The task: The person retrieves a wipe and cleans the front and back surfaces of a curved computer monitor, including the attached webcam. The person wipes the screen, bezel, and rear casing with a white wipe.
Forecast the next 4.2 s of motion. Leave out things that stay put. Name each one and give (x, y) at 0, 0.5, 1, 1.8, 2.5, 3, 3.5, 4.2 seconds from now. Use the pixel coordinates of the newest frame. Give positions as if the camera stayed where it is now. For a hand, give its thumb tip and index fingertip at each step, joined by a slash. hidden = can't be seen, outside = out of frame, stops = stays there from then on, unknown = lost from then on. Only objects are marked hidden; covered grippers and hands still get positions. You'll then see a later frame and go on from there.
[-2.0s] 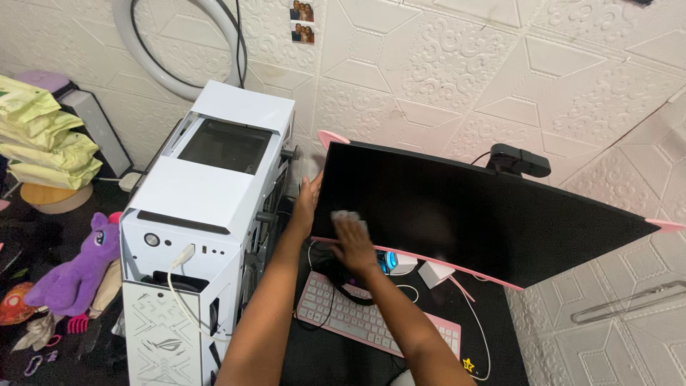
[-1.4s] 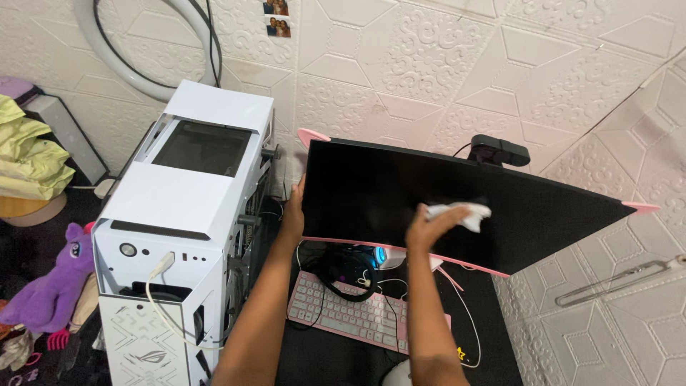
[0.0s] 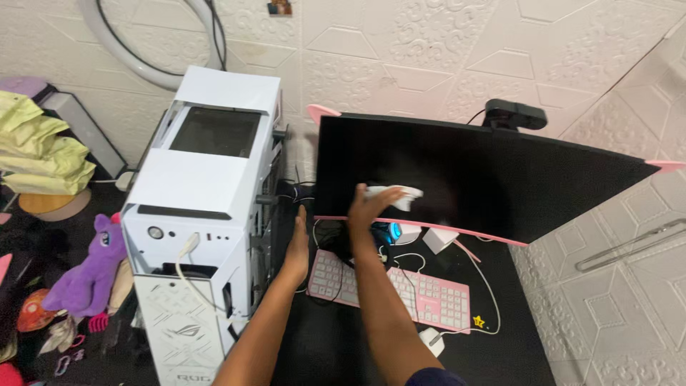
white wipe: (397, 195) (344, 207) (435, 227) (348, 215) (321, 156) (348, 174) (394, 204) (456, 218)
left hand: (297, 220)/(301, 208) (291, 237)/(297, 220) (304, 233)/(313, 217) (290, 243)/(301, 223) (292, 238)/(305, 218) (296, 225)/(310, 204) (310, 218)/(324, 200) (305, 228)/(316, 212)
right hand: (361, 185)/(398, 188) (324, 194)/(355, 199) (409, 210)/(449, 216) (328, 202)/(363, 204) (343, 166)/(327, 160) (369, 177)/(348, 165) (409, 214)/(404, 198) (460, 212)/(473, 213)

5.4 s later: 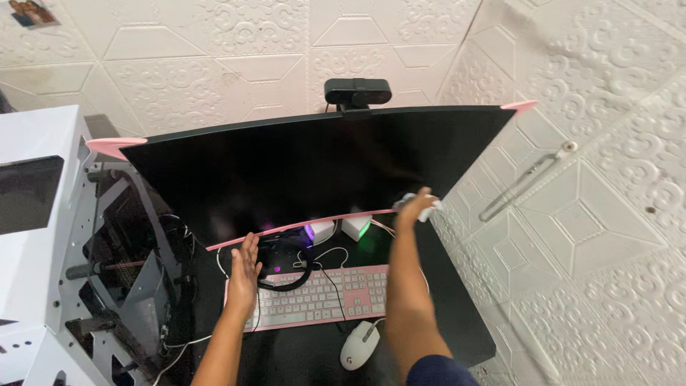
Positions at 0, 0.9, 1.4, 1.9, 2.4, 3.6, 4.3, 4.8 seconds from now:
white wipe: (420, 206) (346, 214) (283, 223) (204, 239) (200, 258) (50, 213) (64, 75) (72, 75)
left hand: (234, 249)/(251, 233) (196, 267)/(218, 247) (170, 291)/(196, 266) (143, 312)/(174, 282) (171, 292)/(172, 265) (26, 217)/(47, 206) (50, 50)/(59, 55) (66, 57)/(70, 58)
right hand: (429, 185)/(438, 195) (350, 197)/(360, 199) (275, 216)/(293, 213) (209, 223)/(206, 221) (227, 243)/(209, 238) (379, 122)/(391, 103) (346, 132)/(374, 107) (248, 167)/(255, 108)

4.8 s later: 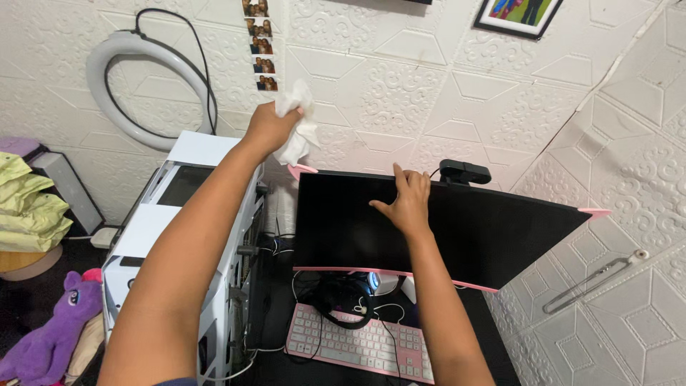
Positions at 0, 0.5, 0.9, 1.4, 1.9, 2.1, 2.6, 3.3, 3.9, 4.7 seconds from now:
white wipe: (296, 121) (293, 117) (316, 135) (360, 178) (376, 208) (384, 220) (400, 238) (441, 284) (446, 304) (482, 291)
pink curved monitor: (427, 228) (425, 226) (420, 233) (427, 253) (430, 268) (429, 278) (425, 293) (425, 305) stops
left hand: (301, 111)/(297, 111) (300, 107)/(295, 106) (325, 126)/(323, 130) (364, 178)/(362, 178) (382, 208)/(379, 210) (388, 220)/(385, 218) (404, 238)/(402, 247) (424, 303)/(438, 299) (441, 302)/(451, 303) (468, 307)/(488, 311)
right hand: (373, 205)/(396, 165) (375, 203)/(392, 179) (372, 218)/(389, 196) (374, 249)/(394, 224) (371, 277)/(395, 256) (374, 289)/(394, 269) (377, 311)/(394, 289) (378, 328)/(393, 305) stops

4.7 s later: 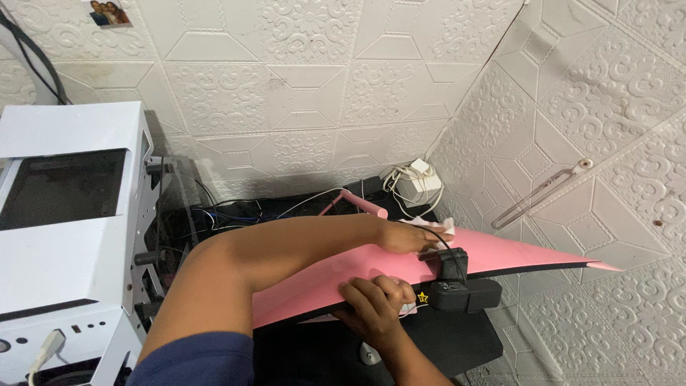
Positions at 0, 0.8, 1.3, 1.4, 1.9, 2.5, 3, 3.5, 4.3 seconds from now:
white wipe: (435, 231) (368, 226) (342, 233) (340, 235) (397, 242) (420, 244) (406, 249) (345, 237) (287, 223)
left hand: (423, 249)/(443, 248) (369, 238)/(373, 242) (348, 240)/(353, 230) (340, 242)/(350, 229) (387, 262)/(395, 257) (396, 273)/(394, 264) (393, 282)/(415, 273) (343, 246)/(355, 235) (281, 232)/(293, 215)

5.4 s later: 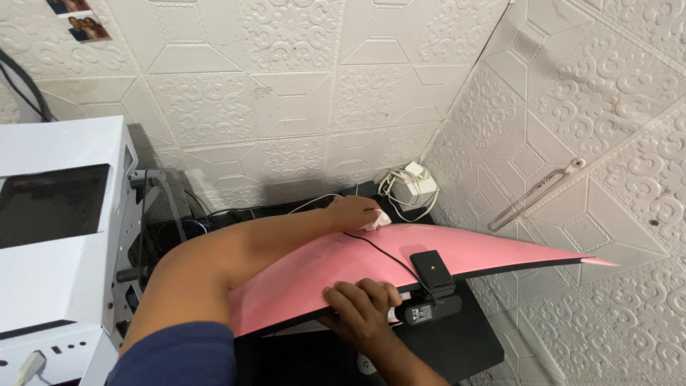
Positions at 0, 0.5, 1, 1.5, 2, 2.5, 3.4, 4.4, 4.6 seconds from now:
white wipe: (376, 220) (361, 207) (357, 211) (340, 205) (312, 242) (330, 254) (313, 235) (273, 243) (267, 225)
pink curved monitor: (369, 267) (369, 268) (369, 266) (372, 263) (366, 264) (360, 265) (367, 256) (369, 251) (371, 247)
left hand: (377, 215)/(375, 216) (362, 218)/(362, 214) (363, 209)/(372, 220) (350, 214)/(346, 224) (319, 229)/(339, 237) (315, 273)/(337, 256) (308, 242)/(329, 231) (280, 242)/(296, 242) (279, 219)/(289, 219)
right hand: (316, 313)/(328, 291) (321, 315)/(331, 294) (317, 316)/(329, 293) (321, 307)/(332, 287) (318, 299)/(328, 281) (310, 296)/(326, 279) (319, 296)/(332, 276) (323, 288)/(335, 270) (319, 286)/(334, 264)

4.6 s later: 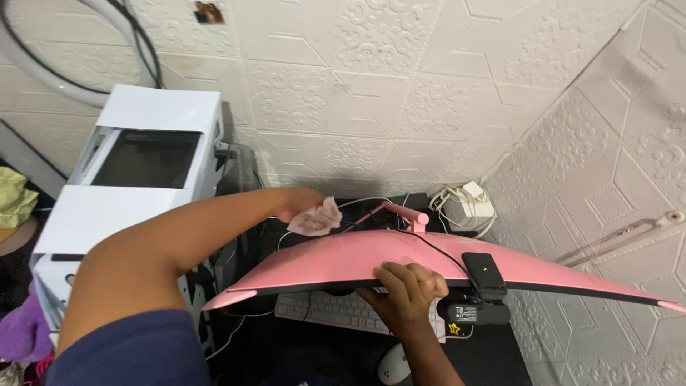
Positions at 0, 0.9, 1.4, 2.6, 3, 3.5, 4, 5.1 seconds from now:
white wipe: (315, 219) (354, 273) (337, 259) (244, 279) (261, 262) (305, 250) (318, 241) (338, 246)
left hand: (328, 216)/(336, 217) (350, 283)/(380, 262) (331, 276)/(355, 274) (242, 278)/(256, 262) (254, 268)/(272, 256) (312, 245)/(321, 257) (333, 244)/(333, 260) (347, 238)/(350, 254)

